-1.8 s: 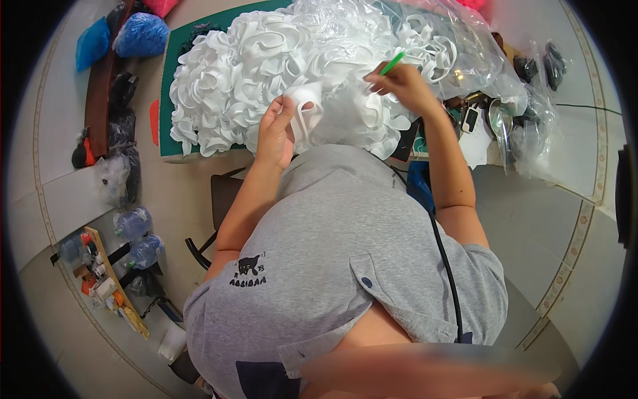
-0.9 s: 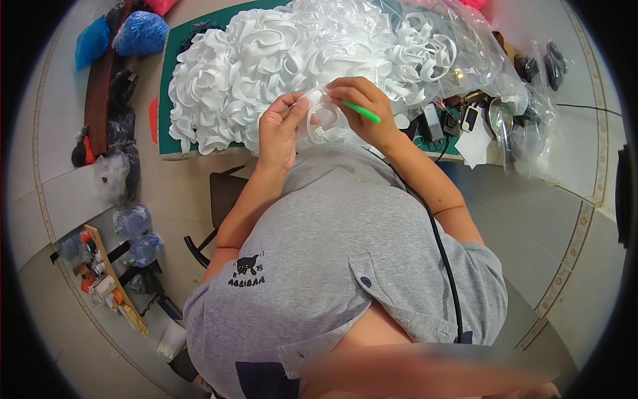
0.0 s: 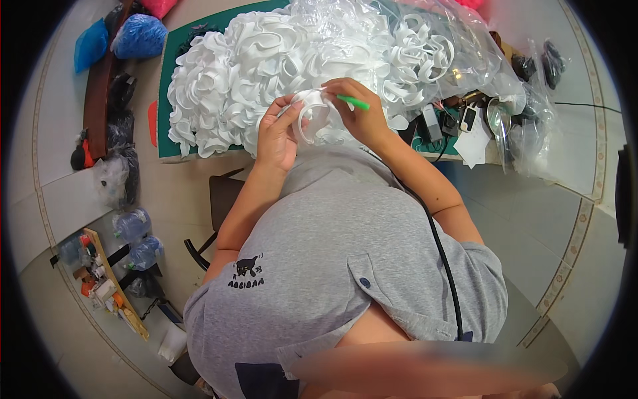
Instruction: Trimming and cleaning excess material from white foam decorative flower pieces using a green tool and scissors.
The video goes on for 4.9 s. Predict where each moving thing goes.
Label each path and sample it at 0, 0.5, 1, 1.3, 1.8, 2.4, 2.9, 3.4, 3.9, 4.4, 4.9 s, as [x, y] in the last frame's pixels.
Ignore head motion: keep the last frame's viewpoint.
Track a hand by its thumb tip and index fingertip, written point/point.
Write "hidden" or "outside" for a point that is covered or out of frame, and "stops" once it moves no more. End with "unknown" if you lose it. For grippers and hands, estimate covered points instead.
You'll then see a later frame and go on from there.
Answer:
green-handled trimming tool: [351, 101] [338, 103] [355, 78] [339, 112] [348, 98] [339, 107] [356, 90] [387, 104] [411, 107] [430, 111] [445, 114]
pink-handled scissors: hidden hidden hidden hidden hidden hidden hidden hidden [434, 104] [434, 108] [426, 119]
white goggle-shaped foam piece: [313, 116] [308, 117] [305, 103] [303, 102] [308, 105] [302, 99] [295, 116] [307, 125] [312, 110] [309, 117] [300, 105]
left hand: [296, 104]/[294, 98] [305, 107]/[306, 113] [285, 102]/[289, 103] [290, 103]/[291, 100] [294, 103]/[287, 91] [300, 109]/[283, 88] [275, 107]/[294, 104] [302, 116]/[317, 115] [301, 119]/[311, 105] [289, 103]/[301, 101] [285, 105]/[288, 97]
right hand: [331, 96]/[331, 89] [318, 104]/[316, 100] [333, 81]/[326, 86] [317, 108]/[322, 104] [327, 97]/[327, 101] [315, 106]/[319, 110] [336, 92]/[337, 89] [375, 88]/[362, 91] [437, 99]/[435, 97] [439, 98]/[438, 102] [433, 115]/[432, 121]

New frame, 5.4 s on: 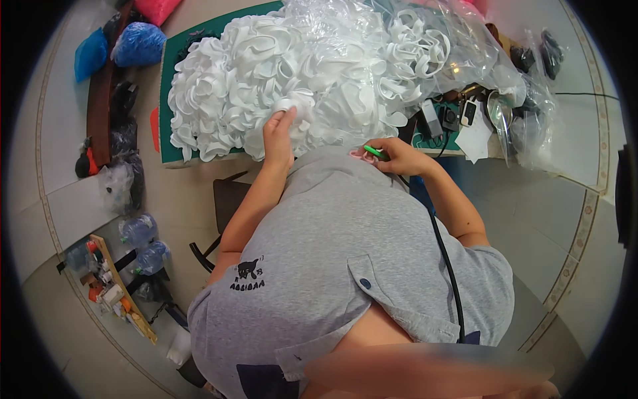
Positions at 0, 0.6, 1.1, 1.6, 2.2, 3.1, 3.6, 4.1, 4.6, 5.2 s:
green-handled trimming tool: [372, 151] [374, 143] [378, 142] [358, 121] [350, 123] [348, 121] [357, 117] [354, 59] [355, 92] [405, 71]
pink-handled scissors: [359, 154] [366, 153] [369, 150] [340, 116] [331, 119] [327, 115] [340, 117] [348, 57] [346, 85] [401, 67]
white goggle-shaped foam piece: [294, 107] [302, 107] [296, 87] [292, 87] [289, 89] [288, 90] [290, 91] [304, 99] [317, 107] [330, 99]
left hand: [295, 111]/[297, 104] [306, 106]/[308, 98] [314, 97]/[304, 81] [317, 100]/[291, 78] [317, 105]/[281, 80] [313, 106]/[283, 80] [312, 106]/[292, 80] [313, 111]/[313, 96] [331, 133]/[328, 122] [298, 96]/[327, 98]
right hand: [372, 161]/[361, 155] [369, 157]/[378, 162] [381, 158]/[371, 149] [342, 133]/[343, 121] [333, 135]/[332, 125] [329, 134]/[327, 123] [348, 133]/[347, 125] [326, 72]/[334, 65] [336, 103]/[335, 91] [380, 87]/[383, 74]

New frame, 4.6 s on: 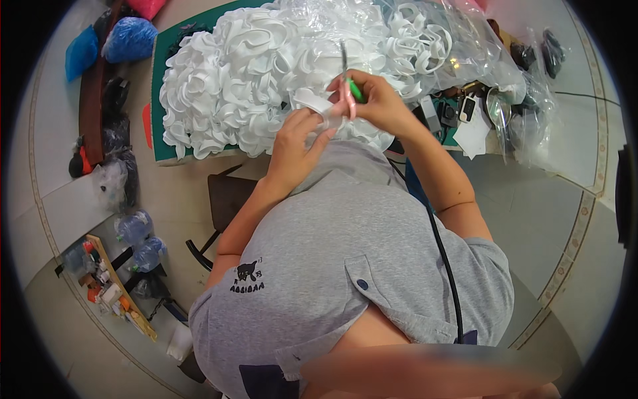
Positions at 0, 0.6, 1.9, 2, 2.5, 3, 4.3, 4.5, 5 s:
green-handled trimming tool: [355, 91] [408, 70] [445, 117] [437, 111] [384, 97] [380, 102] [443, 51] [411, 48] [452, 45]
pink-handled scissors: [347, 85] [406, 67] [441, 115] [428, 110] [432, 113] stops
white goggle-shaped foam piece: [315, 107] [329, 98] [330, 113] [325, 111] [326, 102] [320, 106] [305, 91] [323, 116] [307, 108]
white foam trim strip: hidden hidden hidden hidden hidden hidden [375, 51] [355, 60] [366, 58]
left hand: [330, 133]/[326, 122] [295, 94]/[325, 97] [307, 101]/[315, 104] [298, 95]/[315, 92] [300, 113]/[319, 95] [301, 112]/[309, 91] [266, 123]/[277, 102] [282, 111]/[312, 112] [295, 99]/[314, 107]
right hand: [336, 102]/[334, 89] [383, 87]/[385, 73] [439, 110]/[443, 117] [429, 110]/[432, 116] [395, 75]/[376, 106] [338, 111]/[336, 103] [416, 37]/[413, 34] [382, 47]/[374, 46] [420, 38]/[413, 37]

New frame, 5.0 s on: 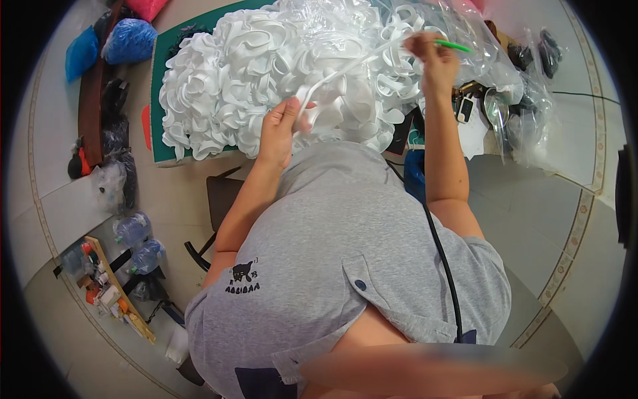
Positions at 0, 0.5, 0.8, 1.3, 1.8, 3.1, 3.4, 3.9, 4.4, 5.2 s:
green-handled trimming tool: [449, 45] [343, 111] [381, 86] [347, 108] [357, 96] [355, 93] [363, 105] [355, 129] [362, 76] [392, 88]
white goggle-shaped foam piece: [306, 108] [319, 114] [301, 103] [300, 107] [308, 116] [300, 122] [322, 131] [312, 114] [325, 140] [304, 118]
white foam trim strip: [364, 59] [351, 74] [342, 84] hidden hidden hidden hidden hidden [341, 83] [351, 77]
left hand: [294, 99]/[312, 107] [300, 96]/[322, 96] [274, 94]/[293, 95] [306, 101]/[300, 92] [304, 111]/[304, 103] [297, 106]/[299, 102] [310, 112]/[321, 108] [322, 126]/[300, 91] [330, 155]/[327, 101] [289, 102]/[297, 97]
right hand: [418, 38]/[410, 38] [327, 102]/[323, 92] [355, 72]/[361, 68] [323, 104]/[334, 100] [329, 96]/[346, 96] [326, 91]/[344, 93] [333, 103]/[355, 102] [336, 127]/[352, 120] [346, 69]/[360, 70] [365, 76]/[383, 81]

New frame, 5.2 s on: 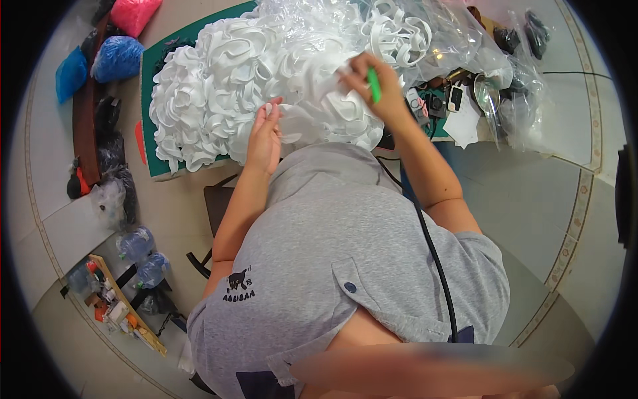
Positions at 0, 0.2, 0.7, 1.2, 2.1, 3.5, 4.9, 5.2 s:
green-handled trimming tool: [374, 84] [419, 44] [323, 123] [318, 109] [344, 107] [337, 113] [330, 143] [342, 124]
white foam trim strip: [331, 77] [396, 42] hidden hidden hidden hidden hidden hidden
white goggle-shaped foam piece: hidden hidden [288, 124] [284, 102] [285, 107] [283, 108] [301, 142] [301, 139]
left hand: [273, 107]/[282, 102] [267, 114]/[251, 104] [274, 120]/[264, 114] [264, 107]/[257, 98] [277, 119]/[279, 98] [269, 114]/[279, 105] [275, 119]/[298, 110] [272, 121]/[297, 116]
right hand: [346, 74]/[364, 77] [401, 34]/[414, 42] [312, 124]/[315, 113] [296, 114]/[315, 105] [305, 113]/[298, 110] [307, 128]/[300, 121] [305, 125]/[283, 111] [312, 112]/[293, 99]

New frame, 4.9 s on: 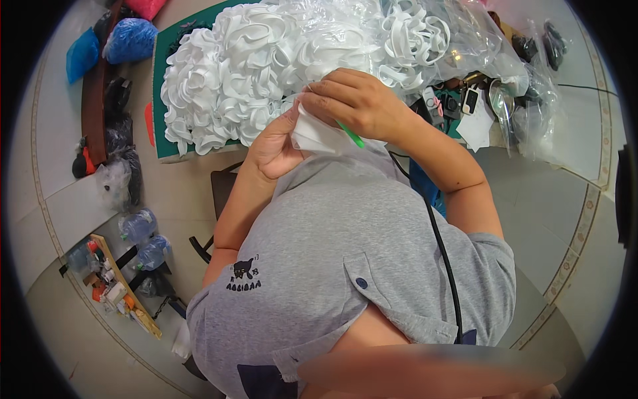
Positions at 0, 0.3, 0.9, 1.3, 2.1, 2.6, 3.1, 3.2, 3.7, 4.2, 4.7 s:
green-handled trimming tool: [349, 133] [362, 114] [359, 122] [359, 129] [377, 100] [371, 103] [391, 70] [388, 72] [392, 87] [367, 146] [432, 13]
white goggle-shaped foam piece: [318, 130] [319, 127] [319, 126] [319, 132] [319, 136] [314, 128] [333, 90] [326, 87] [300, 97] [296, 96] [317, 102]
left hand: [293, 104]/[316, 98] [290, 106]/[315, 103] [290, 102]/[319, 101] [291, 109]/[317, 107] [291, 115]/[319, 114] [274, 100]/[309, 97] [306, 115]/[329, 92] [324, 123]/[338, 94] [316, 124]/[302, 95] [320, 134]/[311, 101] [301, 154]/[298, 115]
right hand: [324, 112]/[303, 96] [332, 100]/[314, 85] [332, 103]/[316, 89] [333, 111]/[312, 94] [338, 88]/[336, 83] [332, 100]/[327, 89] [352, 59]/[348, 50] [351, 59]/[350, 50] [346, 102]/[335, 101] [338, 116]/[335, 112] [408, 6]/[391, 6]

